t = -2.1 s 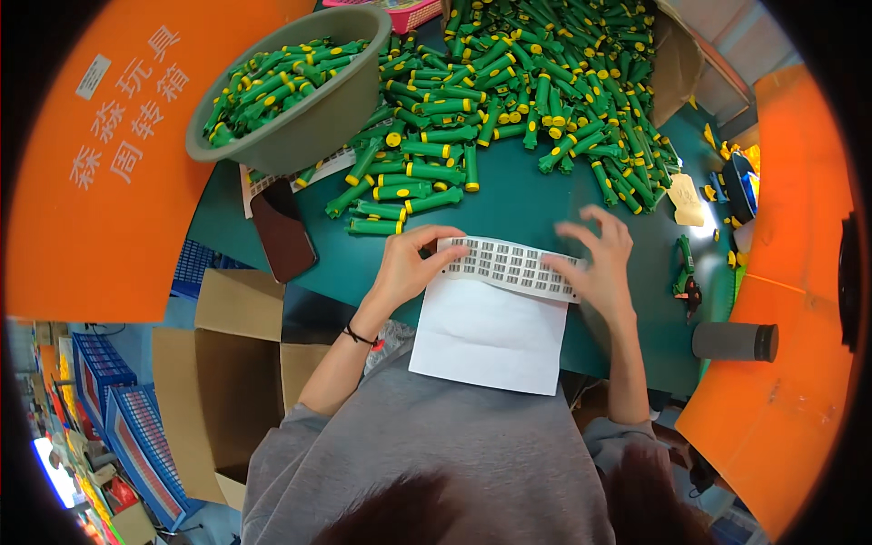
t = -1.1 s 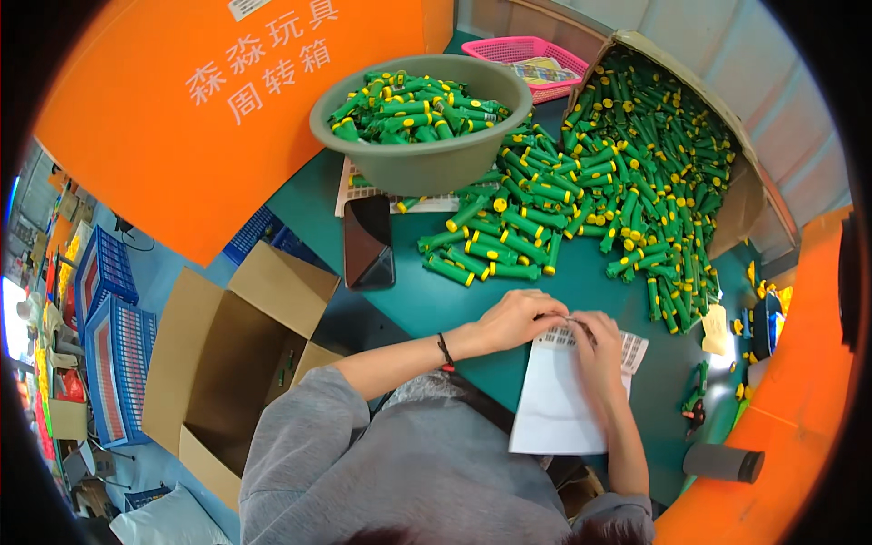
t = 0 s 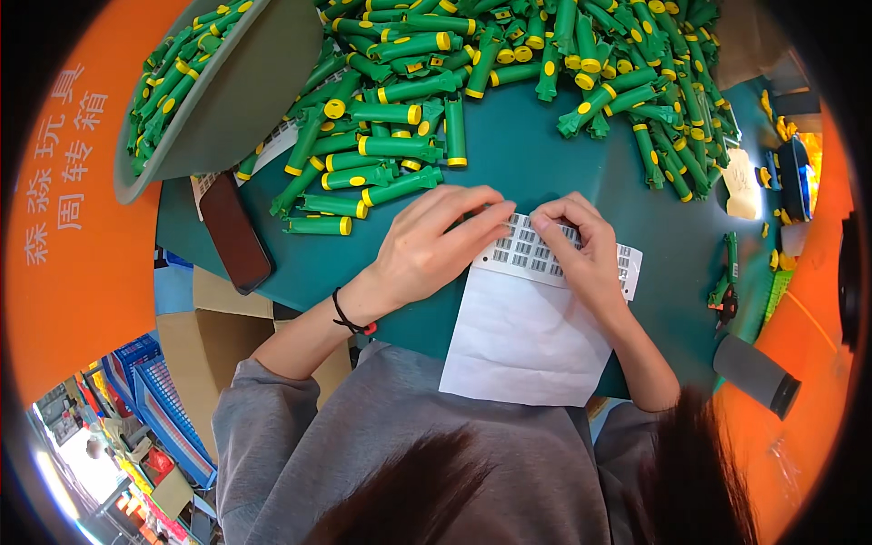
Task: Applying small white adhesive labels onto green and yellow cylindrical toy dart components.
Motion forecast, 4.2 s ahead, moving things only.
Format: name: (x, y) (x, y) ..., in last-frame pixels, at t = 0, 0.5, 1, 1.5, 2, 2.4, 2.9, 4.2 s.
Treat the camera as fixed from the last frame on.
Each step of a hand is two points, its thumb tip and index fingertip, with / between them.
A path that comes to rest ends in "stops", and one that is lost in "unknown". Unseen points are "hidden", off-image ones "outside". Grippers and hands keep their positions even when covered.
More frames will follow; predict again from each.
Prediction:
green and yellow toy cylinder: (455, 131) (455, 131) (464, 135) (526, 207) (551, 233) (552, 244) (557, 246) hidden
small white barcode label: hidden hidden hidden (502, 127) (579, 236) (582, 247) (585, 254) hidden
left hand: (489, 235)/(506, 214) (491, 238)/(501, 224) (501, 264)/(508, 253) (525, 220)/(488, 128) (558, 238)/(557, 227) (563, 246)/(563, 235) (575, 241)/(563, 240) (493, 239)/(502, 223)
right hand: (539, 221)/(537, 224) (535, 220)/(538, 217) (462, 145)/(490, 134) (547, 242)/(554, 196) (573, 263)/(582, 214) (574, 270)/(583, 221) (578, 275)/(586, 227) (527, 197)/(528, 180)

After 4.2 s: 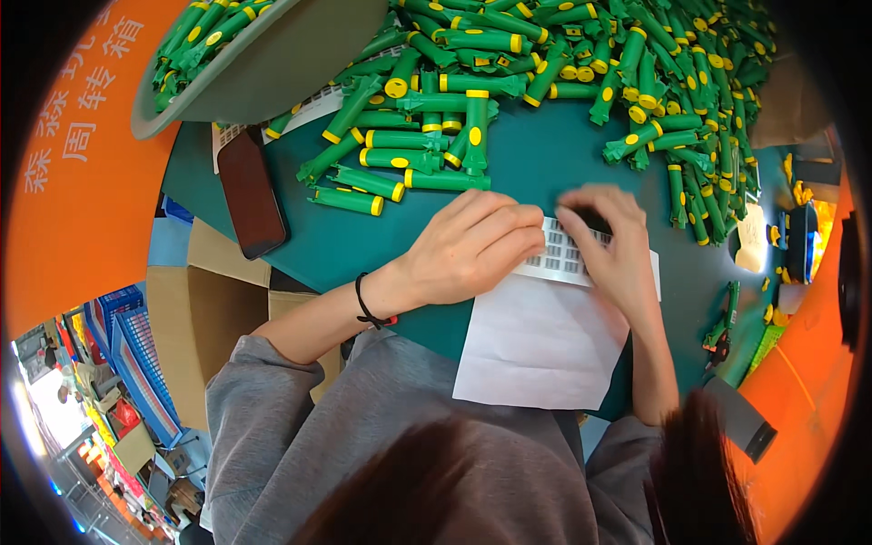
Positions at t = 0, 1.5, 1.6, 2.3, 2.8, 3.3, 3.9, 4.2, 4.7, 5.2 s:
white barcode label sheet: (548, 316) (573, 327) (573, 327) (573, 327) (538, 316) (524, 312) (541, 312) (536, 318) stops
green and yellow toy cylinder: (476, 132) (575, 251) (575, 252) outside hidden hidden hidden hidden hidden hidden
green and yellow toy cylinder: (632, 142) (632, 142) (632, 142) (632, 142) (632, 142) (632, 142) (627, 151) (575, 235) (572, 253) (574, 256)
small white barcode label: hidden hidden hidden hidden hidden hidden (547, 207) (590, 167) (599, 258) (600, 260)
left hand: (522, 246)/(536, 232) (583, 255)/(579, 240) (584, 256)/(579, 240) (354, 45)/(362, 40) (527, 232)/(542, 209) (517, 236)/(536, 219) (529, 223)/(540, 201) (568, 251)/(571, 157) (582, 257)/(584, 249) (580, 256)/(583, 251)
right hand: (561, 211)/(565, 195) (589, 278)/(607, 226) (589, 279)/(607, 227) (590, 236)/(613, 174) (577, 232)/(576, 228) (573, 231)/(571, 227) (640, 162)/(640, 136) (584, 251)/(578, 219) (585, 277)/(600, 230) (585, 283)/(600, 234)

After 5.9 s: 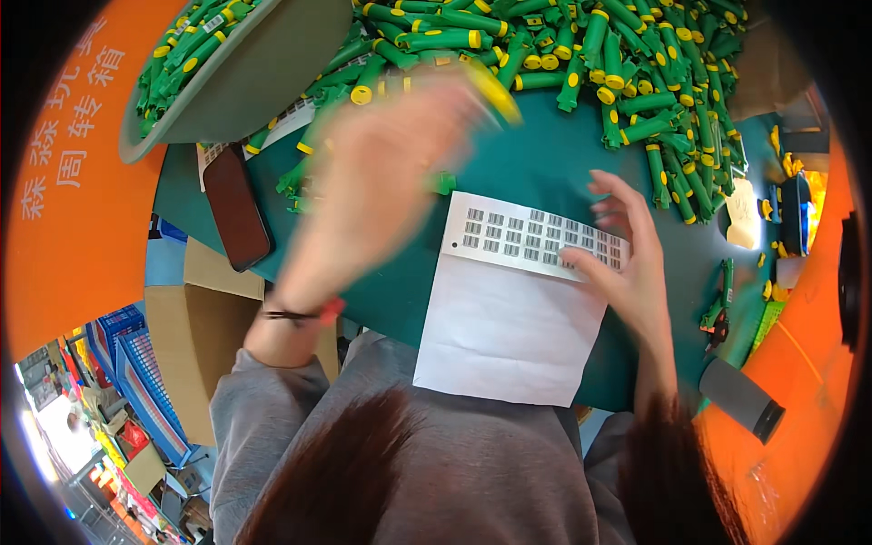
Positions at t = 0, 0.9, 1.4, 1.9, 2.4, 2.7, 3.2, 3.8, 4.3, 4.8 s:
white barcode label sheet: (515, 302) (515, 309) (527, 316) (527, 316) (527, 316) (527, 316) (527, 316) (527, 316) (513, 326) (503, 308)
green and yellow toy cylinder: (649, 129) (649, 129) (637, 202) (568, 222) (568, 233) (562, 247) (568, 247) (557, 244) outside hidden
small white barcode label: hidden hidden (538, 163) (599, 118) (610, 155) (590, 255) (589, 251) (583, 254) hidden hidden
left hand: (420, 116)/(439, 110) (499, 234)/(516, 221) (525, 211)/(524, 158) (554, 230)/(580, 150) (561, 252)/(593, 187) (563, 253)/(566, 239) (566, 250)/(564, 235) (566, 222)/(561, 210) outside/(304, 13) (531, 248)/(556, 226)
right hand: (571, 254)/(583, 204) (579, 233)/(577, 223) (624, 205)/(632, 167) (569, 276)/(584, 207) (586, 270)/(606, 223) (584, 274)/(602, 224) (586, 272)/(601, 225) (581, 275)/(594, 231) (596, 271)/(616, 224) (584, 250)/(577, 241)

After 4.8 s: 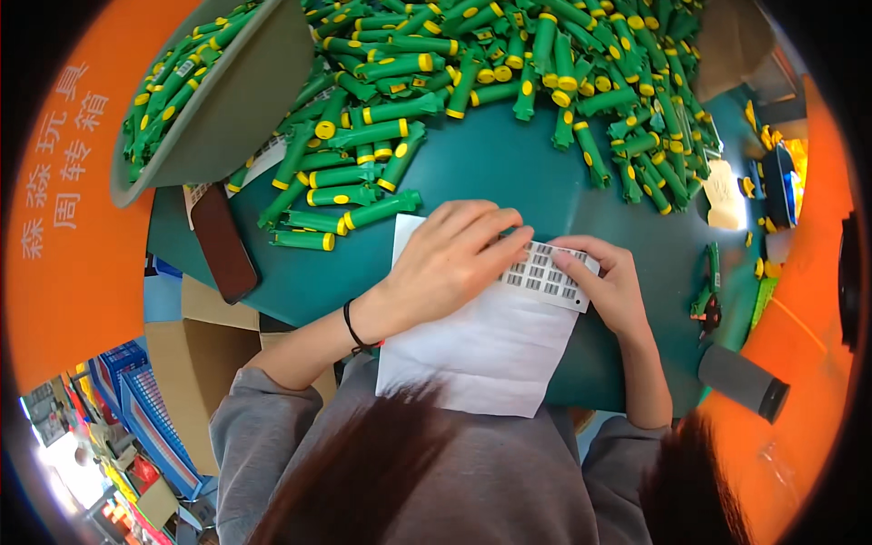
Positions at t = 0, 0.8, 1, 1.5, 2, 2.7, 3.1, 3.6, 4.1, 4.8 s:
green and yellow toy cylinder: (591, 154) (591, 154) (591, 154) (591, 154) (591, 154) (591, 154) (591, 154) (591, 154) (591, 154) (577, 223)
left hand: (505, 259)/(525, 236) (498, 246)/(512, 232) (495, 246)/(507, 234) (500, 237)/(506, 226) (496, 238)/(507, 225) (504, 231)/(506, 223) (504, 231)/(504, 222) (502, 235)/(508, 223) (503, 233)/(505, 222) (498, 215)/(493, 202)
right hand: (558, 255)/(552, 248) (570, 249)/(561, 247) (571, 248)/(562, 246) (569, 248)/(562, 245) (569, 242)/(564, 241) (567, 246)/(561, 242) (568, 246)/(562, 242) (569, 247)/(564, 243) (570, 243)/(565, 239) (591, 229)/(584, 194)

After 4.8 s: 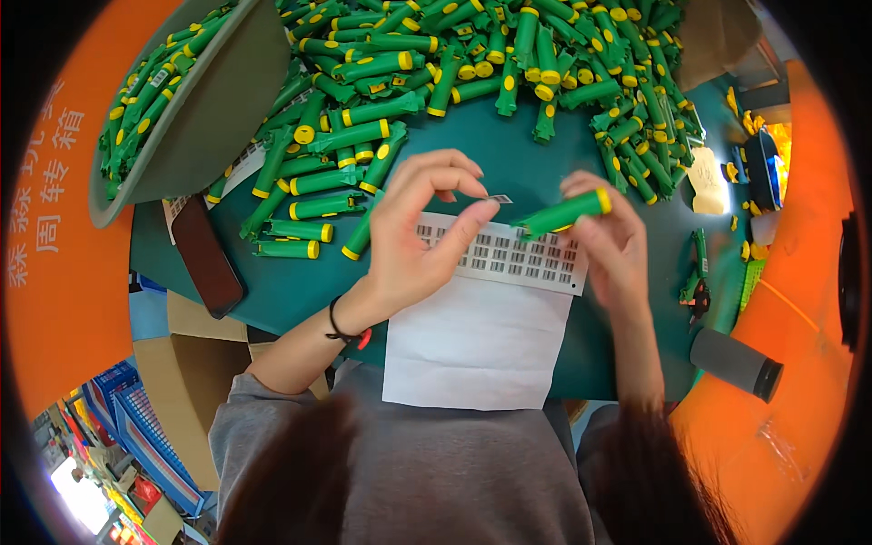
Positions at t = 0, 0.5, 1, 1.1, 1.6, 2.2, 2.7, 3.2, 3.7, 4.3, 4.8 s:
green and yellow toy cylinder: (563, 214) (540, 247) (537, 251) (537, 251) (536, 254) (502, 218) hidden hidden hidden hidden hidden
green and yellow toy cylinder: hidden hidden hidden hidden hidden hidden hidden (624, 131) (624, 131) (624, 131) (593, 177)
small white barcode label: (500, 199) (567, 254) (567, 256) (566, 257) (564, 257) (519, 211) hidden hidden hidden hidden hidden
left hand: (482, 209)/(477, 196) (544, 254)/(543, 240) (547, 255)/(543, 243) (547, 254)/(543, 242) (546, 252)/(539, 241) (530, 213)/(518, 213) (436, 205)/(457, 175) (498, 246)/(513, 226) (500, 236)/(505, 224) stops
right hand: (578, 218)/(568, 184) (546, 276)/(562, 228) (545, 278)/(562, 231) (544, 278)/(561, 231) (543, 280)/(560, 234) (548, 262)/(560, 204) (549, 240)/(545, 238) (556, 239)/(548, 237) (554, 239)/(547, 236) (552, 238)/(547, 233) (583, 195)/(585, 179)

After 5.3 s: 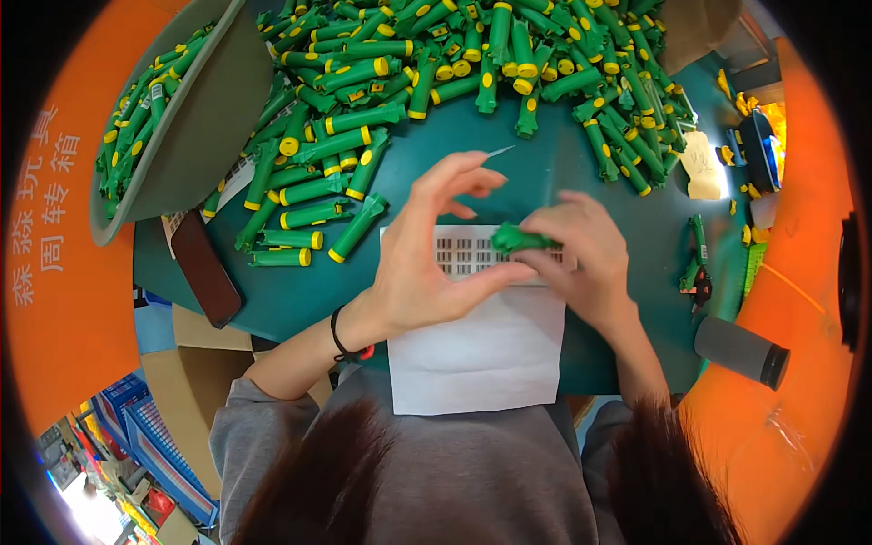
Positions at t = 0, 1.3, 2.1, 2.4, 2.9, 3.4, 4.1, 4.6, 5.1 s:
white barcode label sheet: (476, 320) (476, 320) (476, 320) (476, 320) (482, 324) (456, 332) (494, 316) stops
green and yellow toy cylinder: (529, 241) (525, 266) (520, 251) (523, 304) (495, 222) hidden hidden hidden hidden
green and yellow toy cylinder: (601, 150) (601, 150) (601, 150) (601, 150) (601, 150) (601, 150) (601, 150) (589, 169) (549, 253)
small white barcode label: (499, 151) (546, 266) (535, 297) (533, 304) hidden hidden hidden hidden hidden
small white barcode label: hidden hidden hidden hidden hidden hidden hidden (509, 219) (568, 261)
left hand: (515, 259)/(481, 165) (524, 261)/(522, 250) (539, 247)/(528, 271) (537, 278)/(525, 315) (473, 230)/(483, 224) (456, 229)/(471, 199) (507, 244)/(509, 235) (498, 224)/(492, 215) (544, 258)/(548, 247)
right hand: (533, 242)/(536, 216) (544, 285)/(549, 239) (556, 257)/(558, 209) (598, 205)/(513, 178) (585, 230)/(561, 209) (536, 257)/(539, 221) (547, 228)/(556, 204) (583, 183)/(587, 156) (550, 275)/(563, 230)

